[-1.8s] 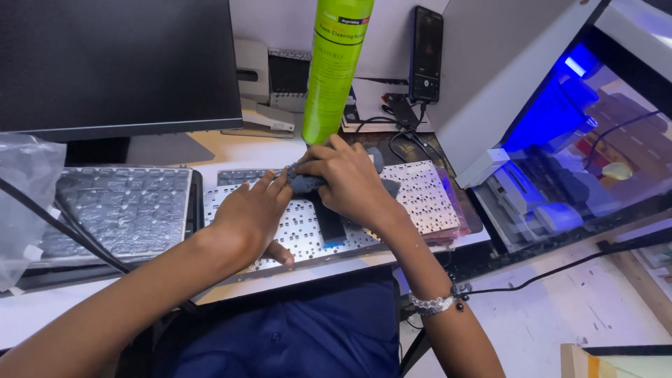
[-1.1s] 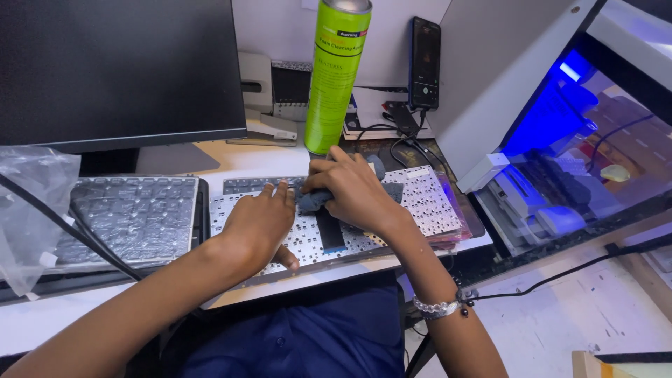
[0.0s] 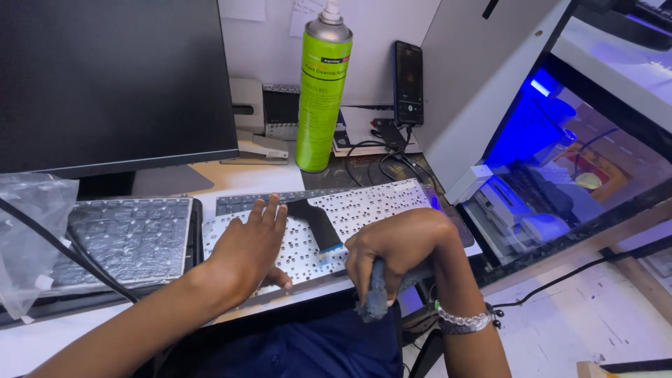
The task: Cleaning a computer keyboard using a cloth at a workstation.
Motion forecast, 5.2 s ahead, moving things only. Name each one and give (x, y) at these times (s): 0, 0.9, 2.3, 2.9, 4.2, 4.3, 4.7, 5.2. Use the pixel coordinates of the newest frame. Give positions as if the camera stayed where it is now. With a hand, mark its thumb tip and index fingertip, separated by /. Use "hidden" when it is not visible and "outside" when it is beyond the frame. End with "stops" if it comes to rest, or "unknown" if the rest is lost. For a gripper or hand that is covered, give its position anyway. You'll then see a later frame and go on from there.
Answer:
black laptop keyboard with silver back: (320, 237) (331, 225) (296, 218) (311, 204) (334, 225) stops
dark grey cleaning cloth: (378, 292) (553, 228) (466, 166) (493, 163) (363, 200) (390, 191) (440, 175) (341, 234)
left hand: (288, 290)/(282, 206) (290, 220)/(300, 227) (295, 268)/(285, 206) (307, 218)/(271, 169) (279, 287)/(252, 201) stops
right hand: (392, 306)/(361, 307) (591, 239)/(556, 233) (466, 153)/(441, 128) (481, 142)/(475, 122) (354, 213)/(345, 189) (380, 202)/(375, 181) (426, 180)/(433, 167) (308, 247)/(314, 219)

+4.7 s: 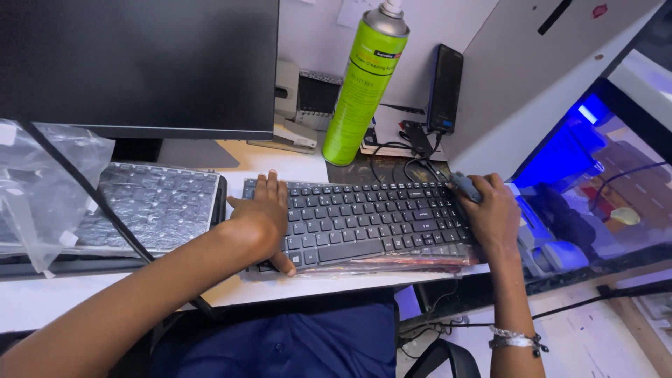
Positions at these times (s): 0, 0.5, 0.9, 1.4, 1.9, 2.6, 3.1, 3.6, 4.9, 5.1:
black laptop keyboard with silver back: (359, 224) (360, 224) (360, 223) (363, 225) (364, 223) (366, 222) (368, 222) (370, 220) (371, 224) (376, 222)
dark grey cleaning cloth: (468, 189) (367, 235) (330, 238) (419, 201) (367, 214) (367, 211) (367, 211) (367, 211) (329, 207) (334, 206)
left hand: (297, 279)/(282, 186) (298, 281)/(283, 184) (276, 271)/(284, 185) (300, 281)/(285, 186) (302, 279)/(286, 186) (306, 275)/(288, 184) (309, 273)/(288, 186) (310, 273)/(289, 186) (294, 283)/(287, 182) (338, 243)/(317, 177)
right hand: (456, 193)/(465, 180) (335, 243)/(345, 216) (289, 256)/(306, 227) (401, 200)/(411, 192) (326, 221)/(333, 198) (490, 121)/(487, 105) (461, 146)/(466, 128) (465, 142)/(468, 121) (331, 204)/(307, 168) (345, 198)/(340, 172)

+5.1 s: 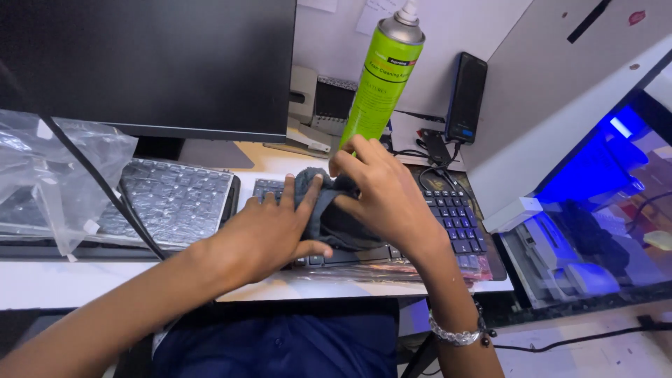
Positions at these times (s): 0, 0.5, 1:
dark grey cleaning cloth: (334, 210) (326, 194) (326, 204)
left hand: (332, 247)/(317, 179) (309, 177)/(292, 178) (311, 166)/(294, 173)
right hand: (343, 202)/(338, 176) (324, 187)/(331, 200) (332, 184)/(327, 200)

